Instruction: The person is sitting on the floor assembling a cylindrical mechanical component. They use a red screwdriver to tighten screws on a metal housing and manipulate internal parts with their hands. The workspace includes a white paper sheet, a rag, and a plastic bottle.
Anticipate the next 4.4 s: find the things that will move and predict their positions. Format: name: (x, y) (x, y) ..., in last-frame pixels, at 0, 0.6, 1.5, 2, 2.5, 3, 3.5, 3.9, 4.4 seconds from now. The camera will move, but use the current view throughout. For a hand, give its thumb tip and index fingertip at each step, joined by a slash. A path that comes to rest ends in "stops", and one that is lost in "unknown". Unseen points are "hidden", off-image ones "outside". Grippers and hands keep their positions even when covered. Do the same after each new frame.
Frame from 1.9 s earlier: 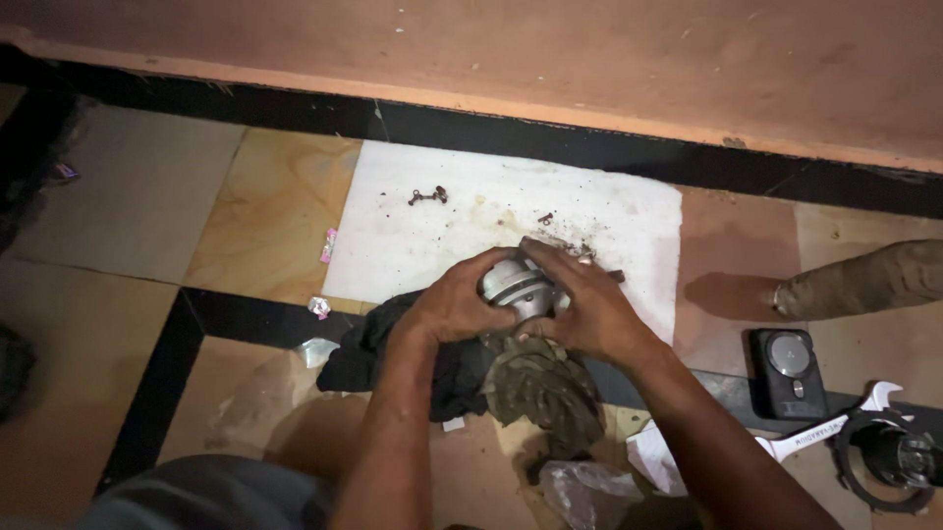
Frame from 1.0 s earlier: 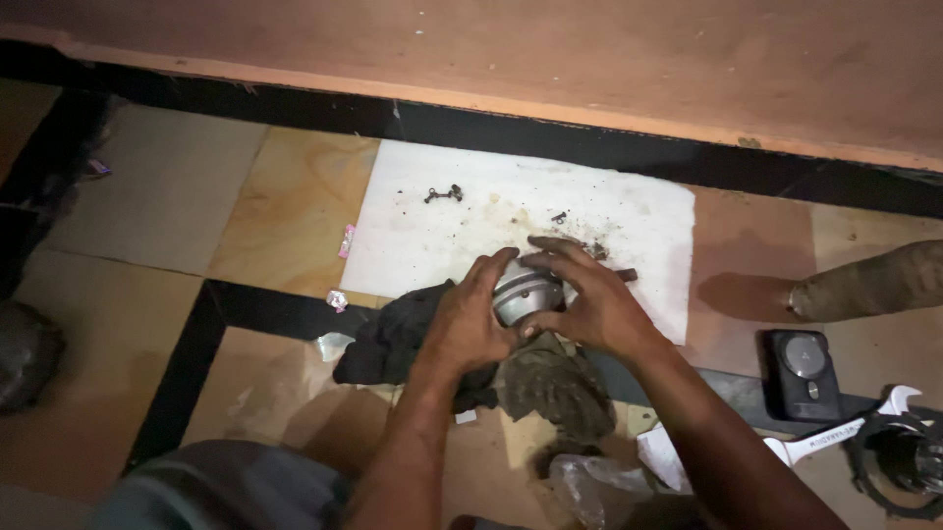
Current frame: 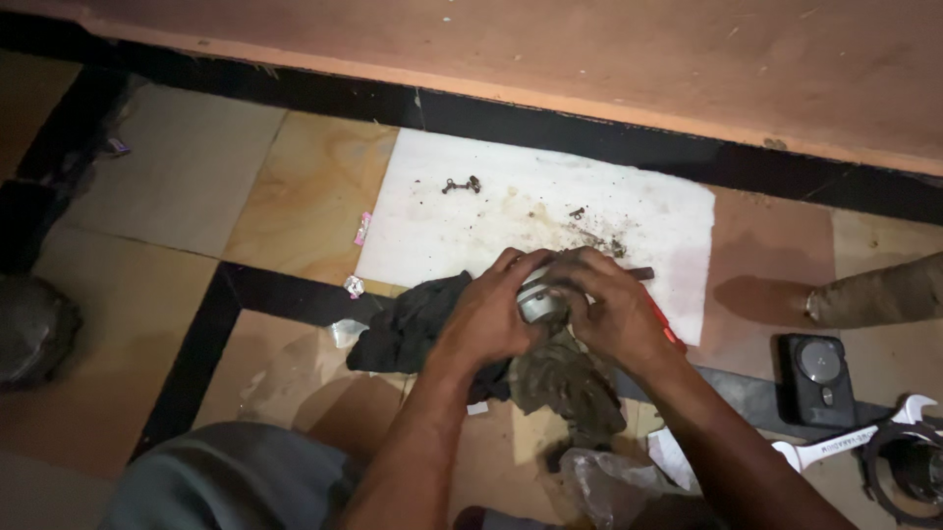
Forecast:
left hand: (541, 327)/(547, 249) (545, 337)/(548, 256) (544, 342)/(544, 254) (544, 340)/(548, 258) (541, 315)/(549, 249) (536, 298)/(547, 242) (551, 302)/(543, 248) stops
right hand: (563, 292)/(548, 277) (570, 294)/(557, 275) (570, 296)/(554, 280) (569, 295)/(555, 278) (562, 294)/(567, 272) (561, 290)/(560, 281) (554, 288)/(566, 282) (547, 279)/(556, 282) (543, 279)/(561, 281)

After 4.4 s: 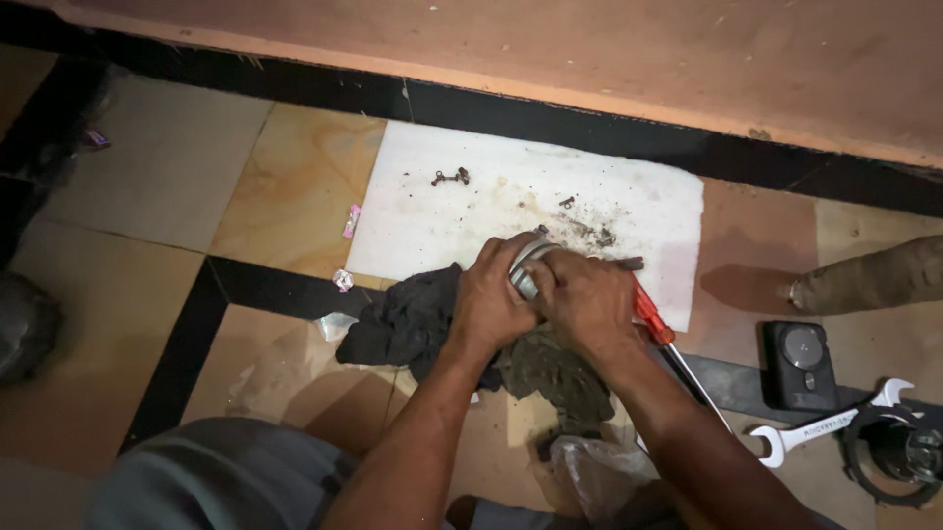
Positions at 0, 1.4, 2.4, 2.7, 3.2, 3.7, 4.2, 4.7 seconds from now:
round silver metal housing: (530, 271) (532, 262) (532, 263) (534, 265) (534, 264) (533, 263) (536, 261) (501, 207)
left hand: (541, 287)/(535, 235) (541, 273)/(536, 227) (544, 275)/(537, 228) (548, 296)/(537, 231) (535, 282)/(539, 227) (522, 273)/(539, 227) (523, 273)/(541, 223) (522, 210)/(478, 168)
right hand: (535, 266)/(553, 268) (545, 275)/(556, 258) (551, 274)/(551, 262) (545, 260)/(546, 271) (544, 260)/(548, 265) (543, 268)/(549, 260) (547, 266)/(553, 262) (570, 195)/(568, 203)

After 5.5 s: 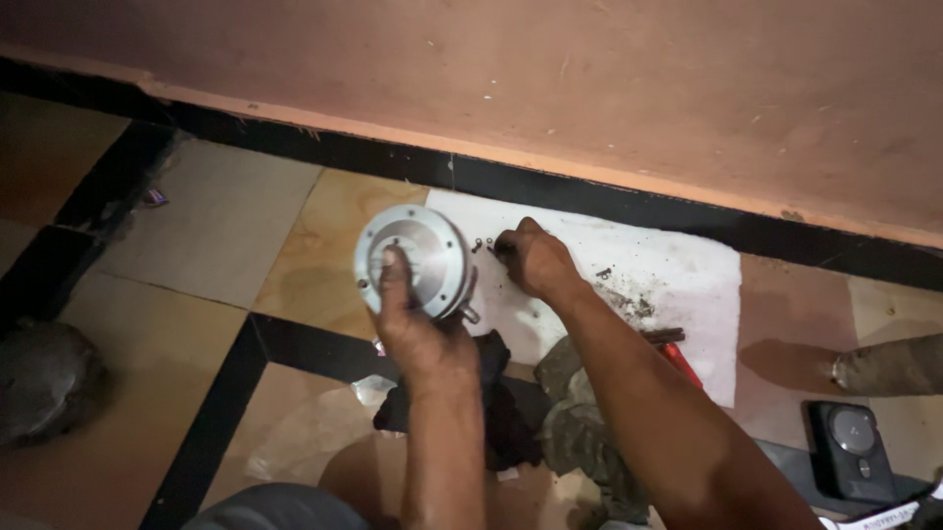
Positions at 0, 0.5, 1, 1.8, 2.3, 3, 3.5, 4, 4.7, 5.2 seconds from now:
round silver metal housing: (414, 264) (394, 269) (465, 268) (598, 345) (598, 360) (596, 368) (581, 360) (582, 347) stops
small dark screw: (497, 247) (471, 243) (540, 281) (644, 334) hidden hidden hidden hidden hidden hidden
left hand: (393, 262)/(392, 245) (367, 265)/(374, 247) (470, 262)/(428, 235) (594, 308)/(570, 302) (594, 317)/(575, 301) (586, 315)/(602, 329) (561, 305)/(586, 327) (547, 288)/(587, 330) (578, 341)/(570, 318) (577, 332)/(575, 320)
right hand: (508, 257)/(500, 248) (484, 244)/(486, 230) (542, 261)/(537, 257) (651, 339)/(646, 328) (623, 358)/(620, 350) (632, 395)/(610, 359) (618, 375)/(596, 341) (619, 338)/(605, 312) (609, 338)/(602, 308) (607, 337)/(597, 314)

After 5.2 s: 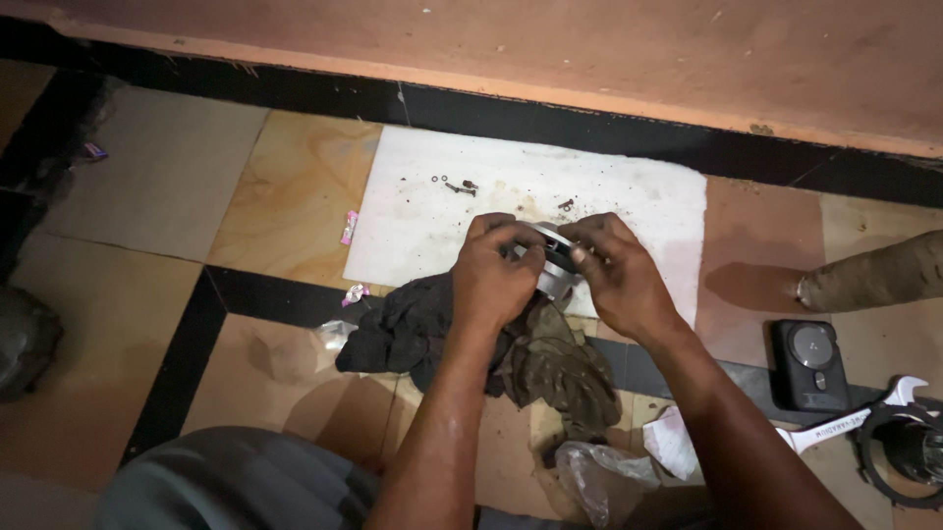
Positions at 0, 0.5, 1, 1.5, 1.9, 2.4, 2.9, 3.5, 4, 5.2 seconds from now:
round silver metal housing: (550, 261) (550, 260) (548, 262) (551, 260) (552, 260) (553, 261) (548, 251) (560, 251) (568, 249) (573, 251)
left hand: (541, 249)/(539, 238) (541, 250)/(539, 239) (540, 248)/(535, 236) (546, 246)/(541, 234) (548, 246)/(545, 234) (550, 247)/(543, 231) (558, 251)/(549, 220) (563, 303)/(567, 226) (554, 292)/(550, 259) (573, 295)/(571, 264)
right hand: (571, 254)/(561, 232) (570, 253)/(559, 238) (578, 256)/(562, 237) (576, 255)/(558, 231) (578, 253)/(561, 231) (581, 256)/(563, 236) (576, 260)/(573, 230) (584, 275)/(582, 247) (578, 285)/(571, 249) (587, 288)/(579, 259)

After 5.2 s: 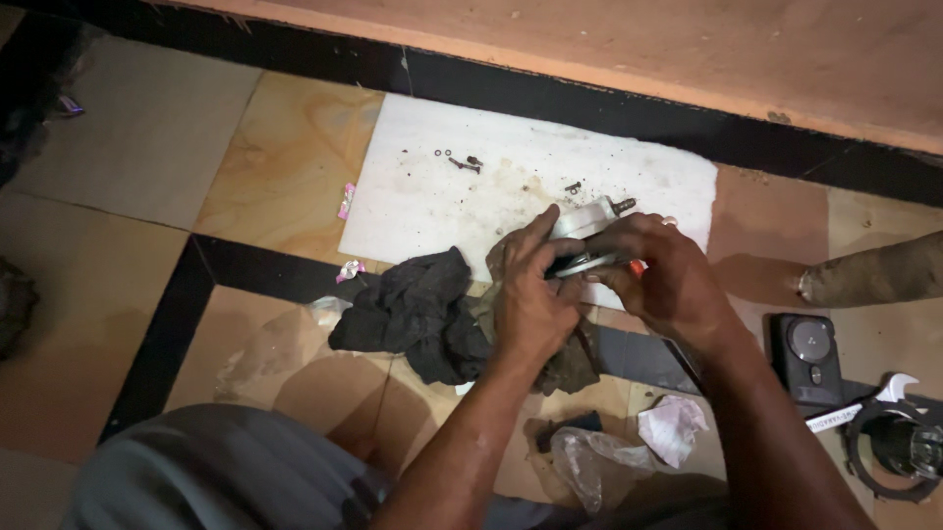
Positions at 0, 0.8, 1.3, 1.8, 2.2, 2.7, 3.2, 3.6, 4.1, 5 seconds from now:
left hand: (581, 284)/(581, 252) (562, 262)/(574, 239) (571, 273)/(569, 235) (562, 248)/(571, 231) (581, 268)/(567, 211) (610, 283)/(601, 235) (614, 289)/(611, 231) (604, 288)/(606, 236) (604, 283)/(610, 237) (593, 280)/(600, 217)
right hand: (598, 277)/(591, 247) (604, 272)/(596, 242) (599, 270)/(586, 238) (595, 253)/(601, 240) (614, 245)/(610, 233) (613, 252)/(623, 243) (616, 260)/(633, 248) (622, 259)/(640, 257) (629, 263)/(634, 256) (612, 268)/(615, 250)

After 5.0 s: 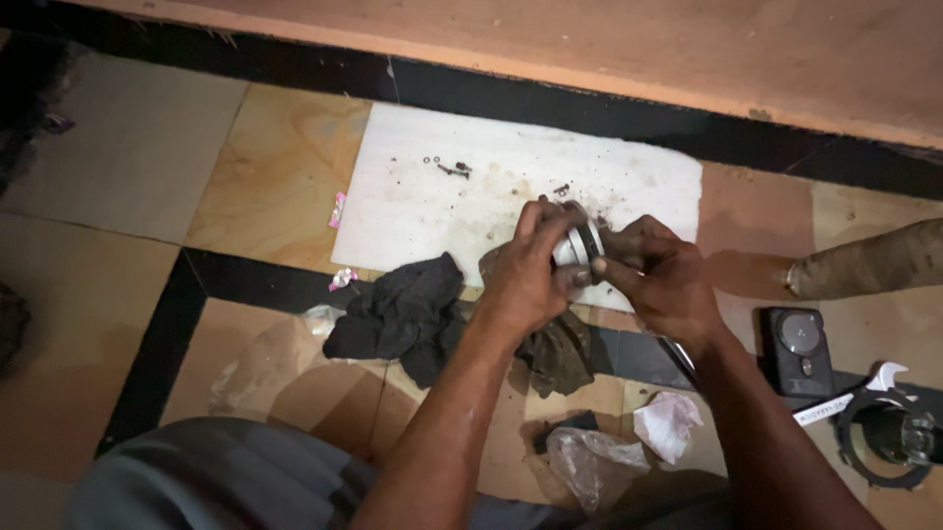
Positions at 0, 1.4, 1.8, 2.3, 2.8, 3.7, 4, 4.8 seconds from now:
round silver metal housing: (576, 246) (569, 241) (573, 245) (576, 246) (577, 245) (565, 241) (563, 235) (571, 227)
left hand: (579, 278)/(583, 216) (579, 272)/(569, 199) (590, 282)/(575, 203) (592, 293)/(581, 208) (599, 290)/(592, 205) (591, 279)/(575, 208) (592, 260)/(565, 205) (545, 213)/(562, 198)
right hand: (598, 265)/(600, 248) (585, 265)/(575, 250) (590, 264)/(585, 251) (603, 262)/(592, 255) (594, 266)/(593, 256) (550, 306)/(571, 273) (534, 289)/(573, 233) (557, 240)/(594, 196)

